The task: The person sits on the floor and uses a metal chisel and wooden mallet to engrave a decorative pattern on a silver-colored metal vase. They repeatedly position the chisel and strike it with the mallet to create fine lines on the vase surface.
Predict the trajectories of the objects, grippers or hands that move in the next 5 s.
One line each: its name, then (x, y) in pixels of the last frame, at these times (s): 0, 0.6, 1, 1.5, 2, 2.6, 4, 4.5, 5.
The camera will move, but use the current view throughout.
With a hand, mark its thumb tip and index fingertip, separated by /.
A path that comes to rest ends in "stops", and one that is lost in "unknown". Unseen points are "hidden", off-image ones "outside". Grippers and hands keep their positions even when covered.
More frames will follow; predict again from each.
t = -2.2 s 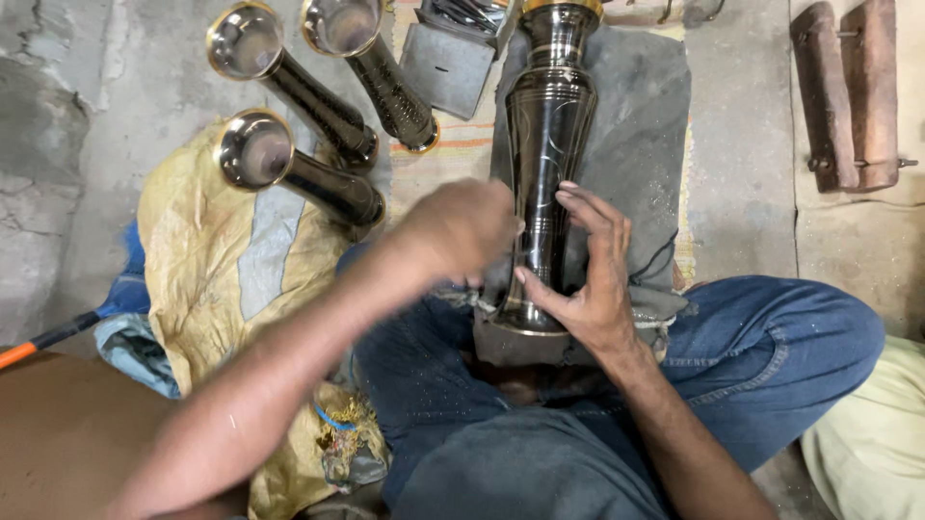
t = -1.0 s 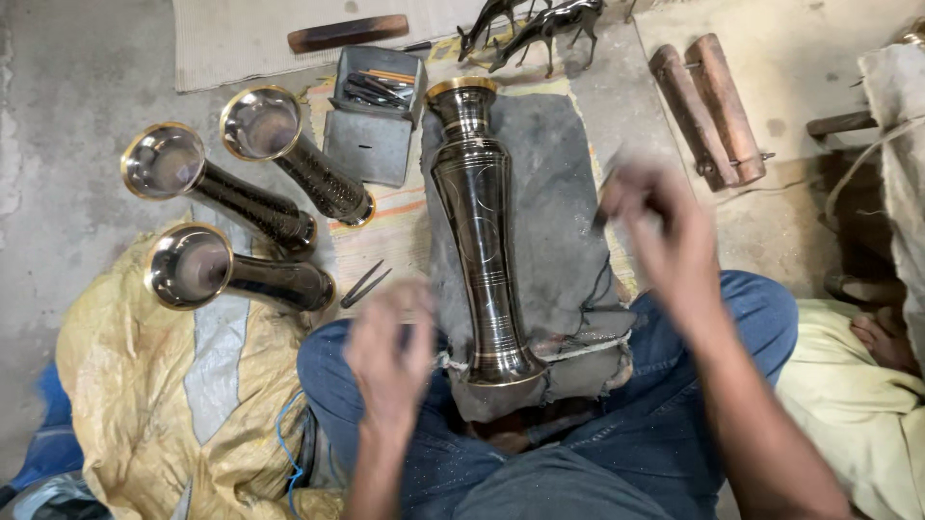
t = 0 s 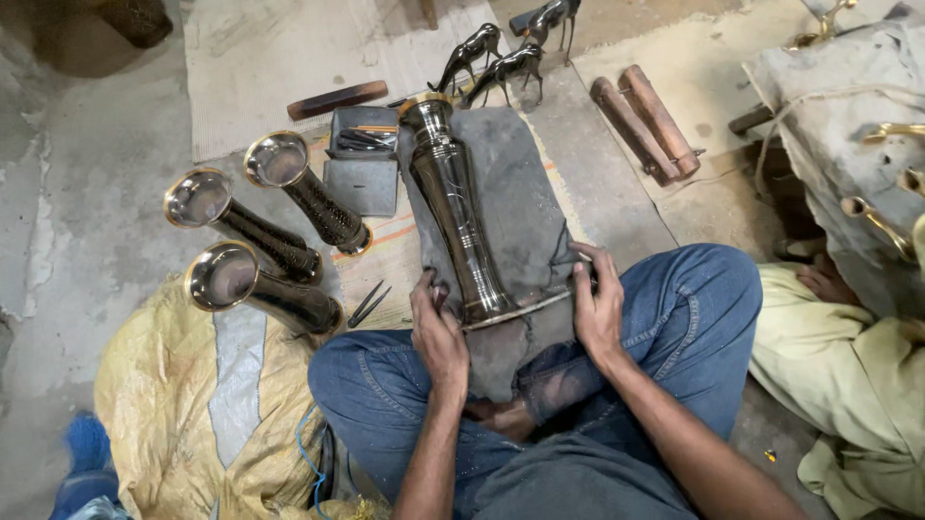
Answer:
whitish rope: (538, 305) (558, 315) (575, 312) (587, 280) (580, 286) (583, 267) (542, 315) stops
left hand: (436, 303)/(427, 262) (446, 282)/(432, 254) (439, 247)/(438, 249) (440, 251)/(436, 249) (445, 274)/(432, 246) (439, 262)/(437, 239) (382, 282)/(370, 245) (479, 235)/(428, 223) (480, 252)/(437, 240)
right hand: (574, 249)/(572, 227) (575, 241)/(575, 218) (575, 235)/(575, 210) (616, 308)/(637, 319) (627, 323)/(623, 315) (607, 224)/(596, 193) (565, 240)/(540, 179) (514, 272)/(488, 246) (499, 264)/(497, 243)

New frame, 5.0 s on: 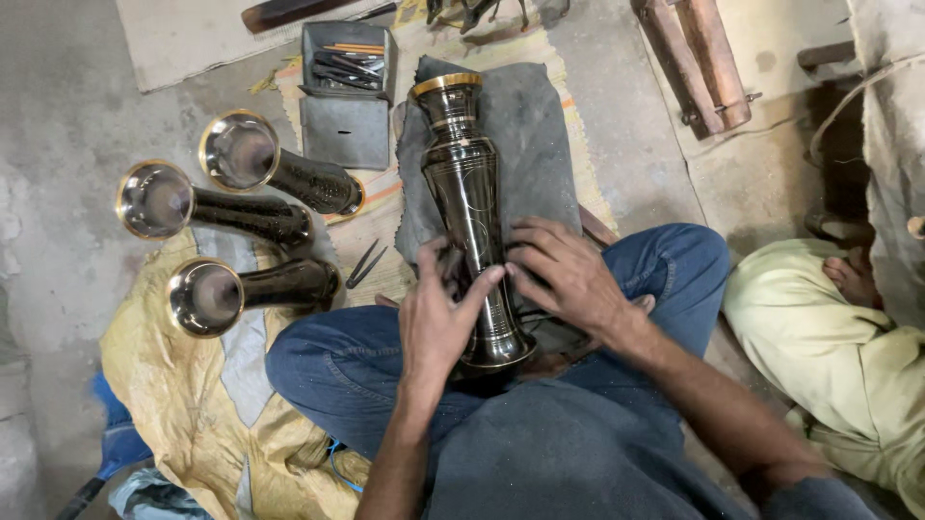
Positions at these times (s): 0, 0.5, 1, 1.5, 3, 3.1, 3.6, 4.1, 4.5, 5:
small metal chisel: hidden (399, 274) (408, 264) (440, 215) (469, 201) (476, 198) (532, 210) (531, 212) (507, 203) (450, 230)
wooden block mallet: (597, 227) (597, 227) (597, 227) (647, 115) (566, 147) (573, 158) (606, 200) (632, 199) (588, 181) (499, 174)
left hand: (493, 273)/(443, 246) (423, 267)/(407, 246) (439, 274)/(410, 232) (457, 220)/(433, 191) (490, 218)/(471, 185) (501, 219)/(488, 182) (522, 237)/(533, 199) (525, 239)/(539, 196) (507, 227)/(509, 188) (463, 229)/(435, 217)
right hand: (512, 276)/(512, 253) (410, 173)/(440, 51) (569, 122)/(590, 88) (611, 128)/(639, 118) (591, 146)/(595, 123) (608, 170)/(609, 139) (603, 219)/(617, 205) (601, 210)/(627, 208) (607, 179)/(619, 176) (537, 128)/(533, 121)

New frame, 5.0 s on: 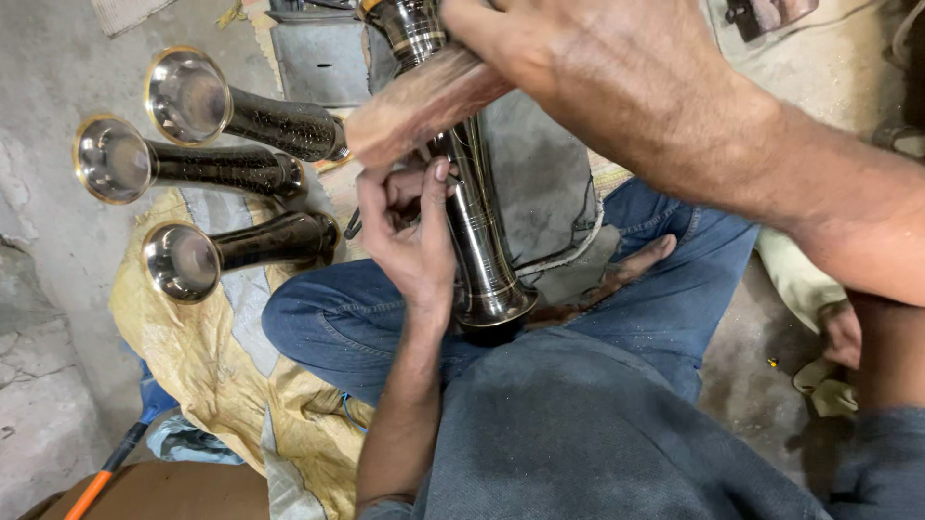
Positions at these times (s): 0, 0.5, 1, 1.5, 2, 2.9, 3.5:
small metal chisel: (423, 170) (416, 164) (420, 169) (425, 157) (446, 132) (527, 129) (532, 150)
wooden block mallet: (441, 94) (411, 113) (427, 125) (427, 101) (532, 62) (598, 143) (605, 159)
left hand: (438, 168)/(405, 156) (435, 164)/(399, 156) (440, 168)/(404, 170) (447, 158)/(414, 155) (478, 144)/(454, 101) (518, 167)/(535, 118) (517, 181)/(541, 137)
right hand: (505, 27)/(496, 16) (491, 37)/(481, 30) (476, 52)/(485, 43) (521, 25)/(505, 12) (612, 63)/(603, 25) (597, 146)/(619, 127) (603, 154)/(622, 140)

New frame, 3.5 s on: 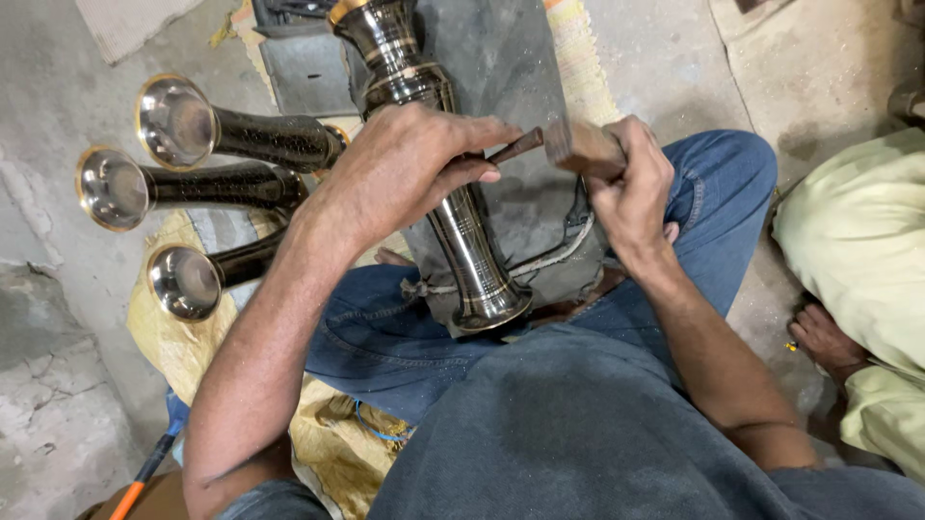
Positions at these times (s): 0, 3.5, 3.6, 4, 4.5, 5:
small metal chisel: (509, 149) (418, 154) (422, 152) (436, 142) (475, 150) (513, 186)
wooden block mallet: (590, 150) hidden (437, 55) (573, 45) (565, 112) (669, 163)
left hand: (495, 181)/(517, 134) (437, 172)/(406, 144) (441, 175)/(408, 144) (452, 169)/(424, 126) (482, 180)/(477, 128) (489, 210)/(513, 169)

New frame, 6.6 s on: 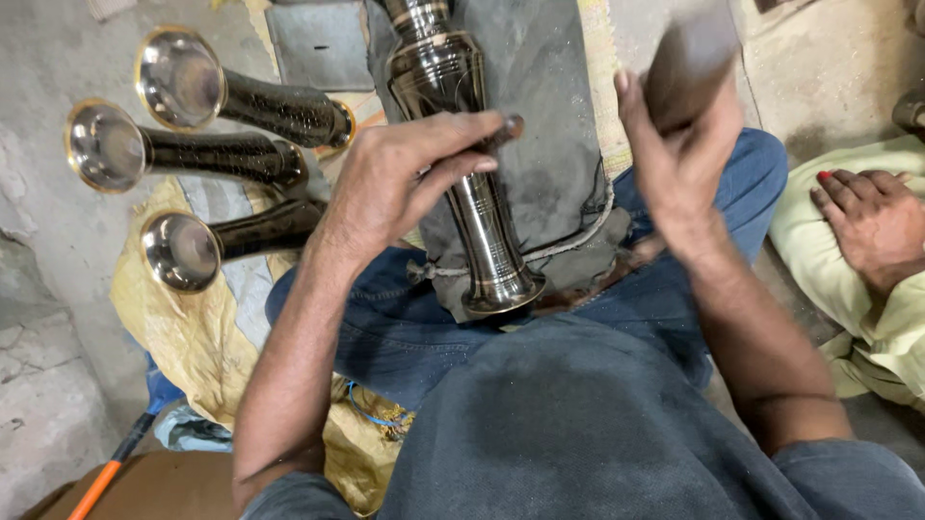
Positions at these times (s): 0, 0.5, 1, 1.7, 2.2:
small metal chisel: (494, 139) (416, 148) (403, 178) (490, 106) (534, 146)
wooden block mallet: (687, 72) (549, 103) (338, 149) (562, 53) (678, 136)
left hand: (488, 169)/(496, 122) (438, 151)/(406, 119) (433, 172)/(400, 172) (484, 147)/(482, 89) (502, 170)/(532, 131)

